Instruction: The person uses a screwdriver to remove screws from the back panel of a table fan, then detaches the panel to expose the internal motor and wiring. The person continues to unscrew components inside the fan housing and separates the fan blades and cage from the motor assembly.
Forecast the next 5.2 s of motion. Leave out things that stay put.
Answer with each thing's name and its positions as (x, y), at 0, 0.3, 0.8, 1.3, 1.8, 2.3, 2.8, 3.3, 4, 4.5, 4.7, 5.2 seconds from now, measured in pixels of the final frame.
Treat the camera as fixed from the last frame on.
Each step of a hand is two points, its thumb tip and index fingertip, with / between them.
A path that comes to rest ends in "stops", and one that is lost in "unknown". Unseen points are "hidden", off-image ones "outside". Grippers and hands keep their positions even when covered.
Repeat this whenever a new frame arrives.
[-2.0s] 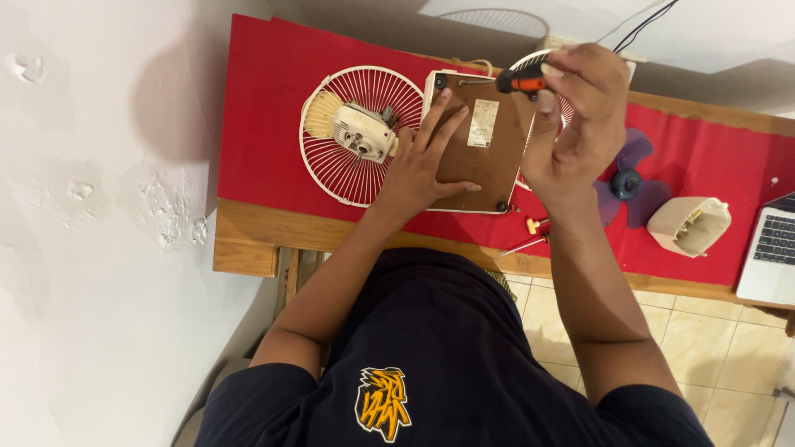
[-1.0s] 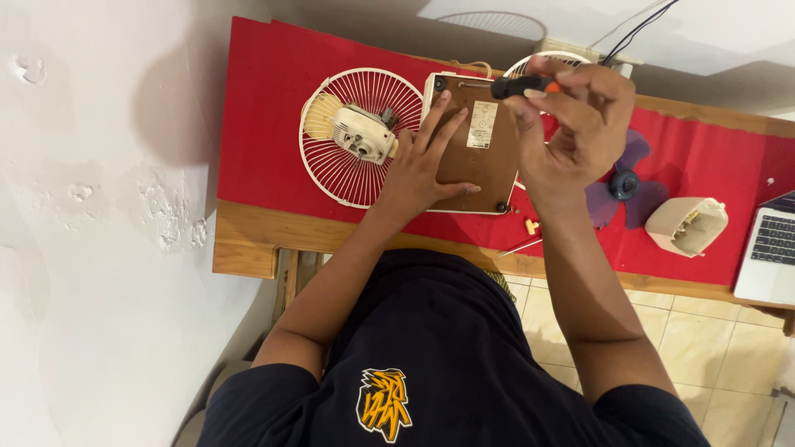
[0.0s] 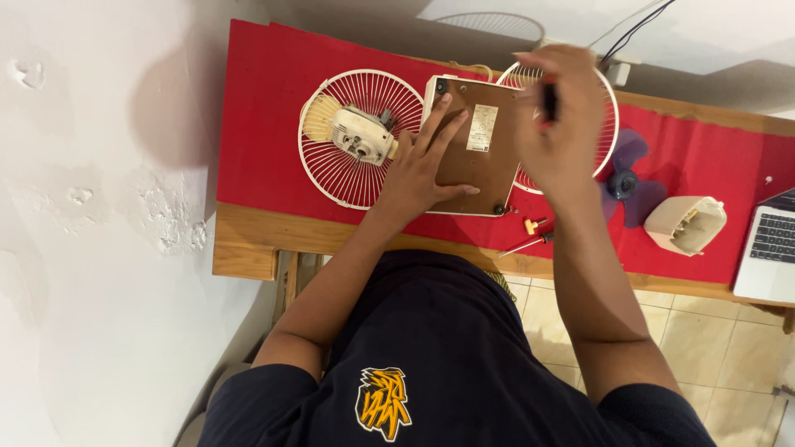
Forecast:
black and orange Phillips screwdriver: (548, 102) hidden hidden hidden hidden (594, 187) (577, 251) (609, 230) (590, 249) stops
black and orange flathead screwdriver: (545, 237) (545, 237) (545, 237) (545, 237) (545, 237) (545, 237) (545, 237) (545, 237) (545, 237) (694, 223) (704, 224) outside
brown panel with label and rubber feet: (477, 148) (477, 148) (477, 148) (477, 148) (477, 148) (477, 148) (477, 148) (477, 148) (477, 148) (486, 155) (486, 174) (476, 161)
small metal screw: (462, 88) (459, 89) (456, 90) (451, 87) (448, 84) (488, 153) (513, 195) (509, 214) stops
left hand: (476, 195)/(462, 113) (476, 193)/(463, 112) (476, 193)/(460, 113) (477, 191)/(461, 113) (476, 194)/(457, 114) (476, 200)/(460, 115) (475, 200)/(456, 117) (476, 197)/(457, 118) (473, 180)/(453, 118) (478, 177)/(450, 116) (474, 185)/(458, 129) (460, 166)/(436, 119)
right hand: (535, 88)/(528, 65) (460, 94)/(474, 82) (464, 90)/(458, 74) (460, 93)/(464, 79) (455, 93)/(465, 86) (566, 170)/(577, 169) (521, 198)/(530, 194) (588, 219)/(602, 212) (596, 233)/(622, 237) (559, 225)/(593, 231) (567, 226)/(598, 229) (671, 181)/(698, 177)

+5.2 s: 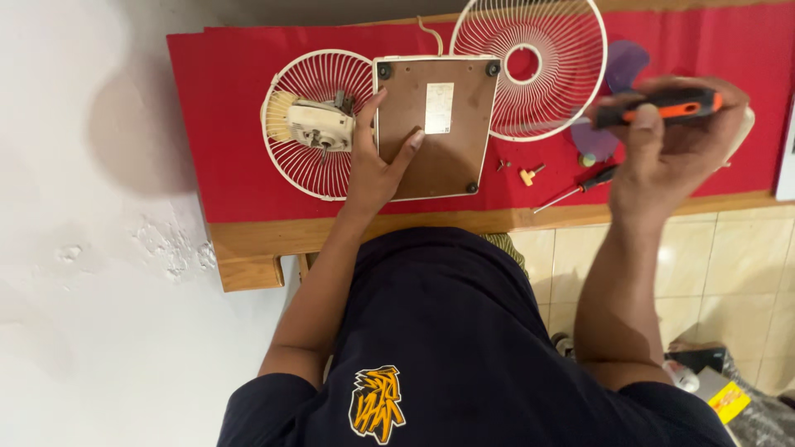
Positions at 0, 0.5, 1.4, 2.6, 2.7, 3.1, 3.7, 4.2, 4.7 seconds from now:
black and orange flathead screwdriver: (646, 108) (506, 56) outside (490, 115) (490, 115) (514, 105) (509, 99) (512, 90) (642, 85)
brown panel with label and rubber feet: (434, 128) (421, 126) (430, 133) (429, 127) (428, 127) (425, 136) (430, 129) (437, 123) (542, 94)
white table fan body with motor and rear cage: (340, 129) (329, 128) (330, 128) (334, 131) (334, 132) (335, 132) (338, 130) (337, 130) (379, 121)
left hand: (418, 138)/(381, 93) (407, 142)/(368, 95) (415, 149)/(380, 100) (406, 137)/(370, 94) (403, 137)/(369, 94) (386, 146)/(360, 96) (350, 116)/(365, 83) (373, 112)/(370, 73) (363, 114)/(346, 78)
right hand: (643, 102)/(677, 90) (516, 46)/(560, 21) outside (466, 122)/(489, 96) (467, 122)/(488, 104) (480, 104)/(487, 106) (479, 105)/(485, 115) (485, 89)/(491, 108) (611, 76)/(610, 100)

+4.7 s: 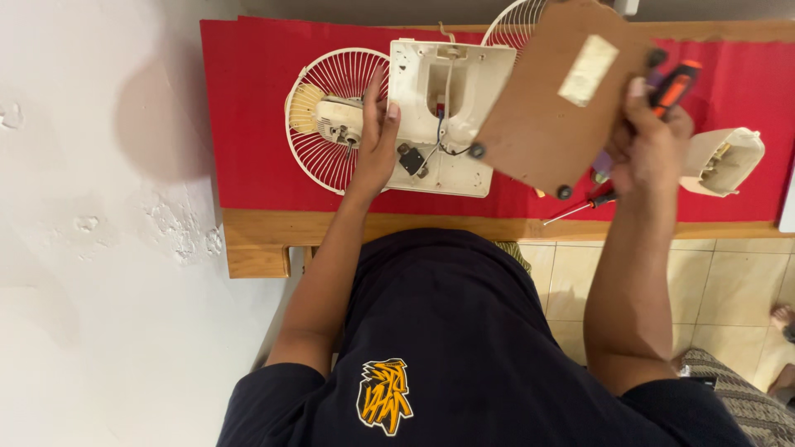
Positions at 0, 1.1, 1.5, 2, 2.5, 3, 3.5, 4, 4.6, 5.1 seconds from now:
black and orange Phillips screwdriver: (601, 200) (601, 200) (601, 200) (601, 200) (601, 200) (601, 200) (601, 200) (648, 180) (625, 193) (508, 173)
black and orange flathead screwdriver: (671, 91) (700, 197) (669, 149) (638, 137) (647, 162) (693, 113) (669, 117) (648, 153) stops
brown panel with label and rubber feet: (568, 99) (638, 158) (609, 99) (579, 87) (574, 83) stops
white table fan body with motor and rear cage: (404, 118) (418, 142) (416, 144) (416, 143) (419, 135) (421, 107) (424, 92) (428, 98) stops
left hand: (394, 107)/(378, 72) (430, 175)/(419, 157) (423, 176)/(413, 162) (425, 176)/(413, 155) (426, 168)/(415, 157) (430, 123)/(414, 107) (426, 106)/(413, 93) (417, 101)/(419, 96) (421, 104)/(423, 91) (409, 95)/(414, 82)
right hand: (637, 85)/(635, 108) (686, 184)/(675, 191) (648, 128)/(635, 144) (605, 117)/(598, 130) (619, 144)/(609, 159) (665, 112)/(684, 116) (638, 114)/(663, 116) (622, 166)/(649, 170) (643, 172)/(654, 168) (553, 150)/(581, 136)

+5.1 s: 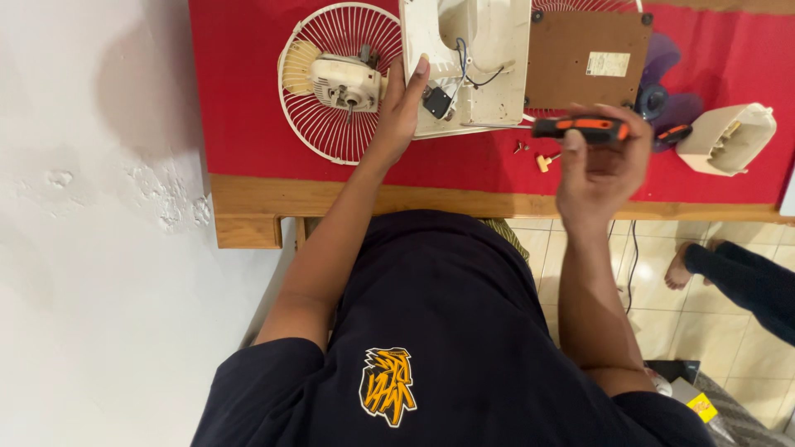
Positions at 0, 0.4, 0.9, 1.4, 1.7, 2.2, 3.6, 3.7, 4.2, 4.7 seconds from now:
black and orange Phillips screwdriver: (569, 128) (525, 121) (525, 123) (490, 140) (480, 139) (472, 147) (477, 140) stops
left hand: (420, 62)/(424, 51) (419, 58)/(420, 50) (420, 60)/(420, 47) (428, 61)/(430, 54) (429, 65)/(431, 56) (435, 68)/(438, 61) (429, 65)/(433, 61) stops
right hand: (572, 129)/(603, 115) (543, 124)/(574, 106) (540, 127)/(575, 105) (500, 141)/(524, 124) (489, 146)/(510, 128) (491, 151)/(477, 149) (505, 151)/(522, 141) (516, 152)/(526, 136) (503, 152)/(510, 143) (503, 153)/(510, 144)

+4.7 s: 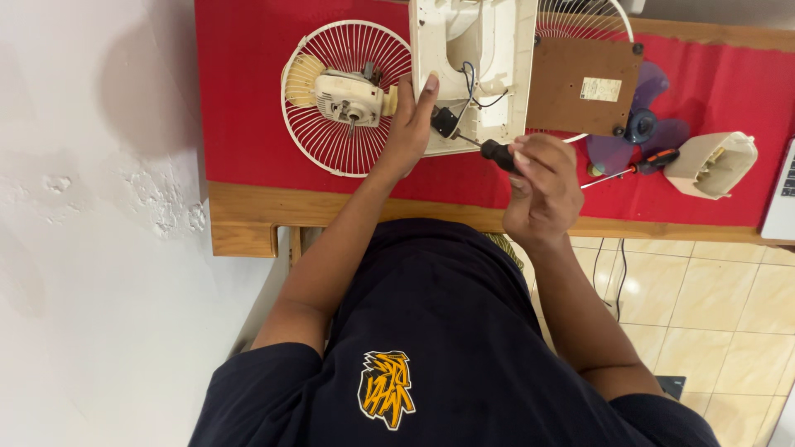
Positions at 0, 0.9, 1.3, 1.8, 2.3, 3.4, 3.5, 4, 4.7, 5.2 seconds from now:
black and orange Phillips screwdriver: (499, 154) (502, 148) (500, 152) (508, 160) (508, 149) (490, 153) (484, 148) (477, 136) (578, 147) (569, 170)
small metal screw: (456, 134) (457, 133) (456, 134) (455, 134) (455, 135) (459, 136) (459, 136) (462, 136) (541, 143) (551, 159)
right hand: (508, 166)/(516, 158) (517, 156)/(518, 152) (510, 158)/(517, 147) (528, 164)/(534, 162) (506, 163)/(530, 148) (463, 143)/(476, 125) (460, 145)/(476, 120) (466, 138)/(475, 112) (542, 149)/(565, 125) (546, 160)/(564, 155)

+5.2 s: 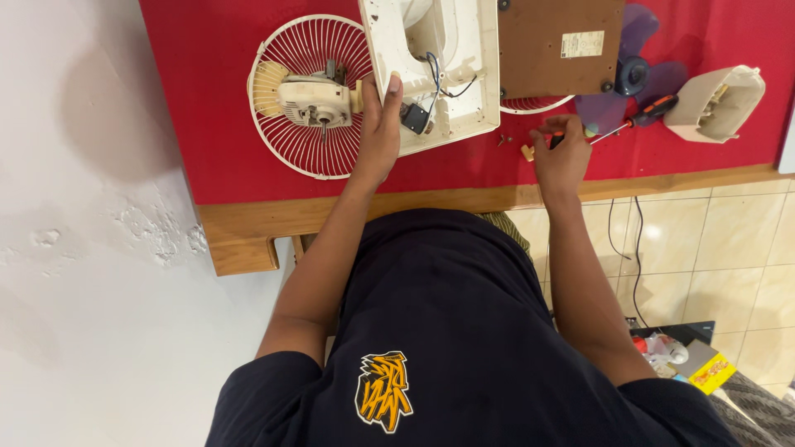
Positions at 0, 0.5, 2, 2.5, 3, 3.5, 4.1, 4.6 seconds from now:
black and orange Phillips screwdriver: (556, 140) (607, 141) (474, 116) (430, 129) (431, 138) (429, 137) (427, 130) (427, 128)
left hand: (391, 79)/(399, 76) (389, 79)/(395, 72) (379, 75)/(392, 58) (383, 78)/(402, 68) stops
right hand: (531, 133)/(549, 125) (579, 125)/(596, 136) (455, 119)/(482, 105) (415, 134)/(423, 116) (439, 150)/(398, 127) (427, 149)/(411, 125) (422, 148)/(431, 124) (416, 147)/(425, 111)

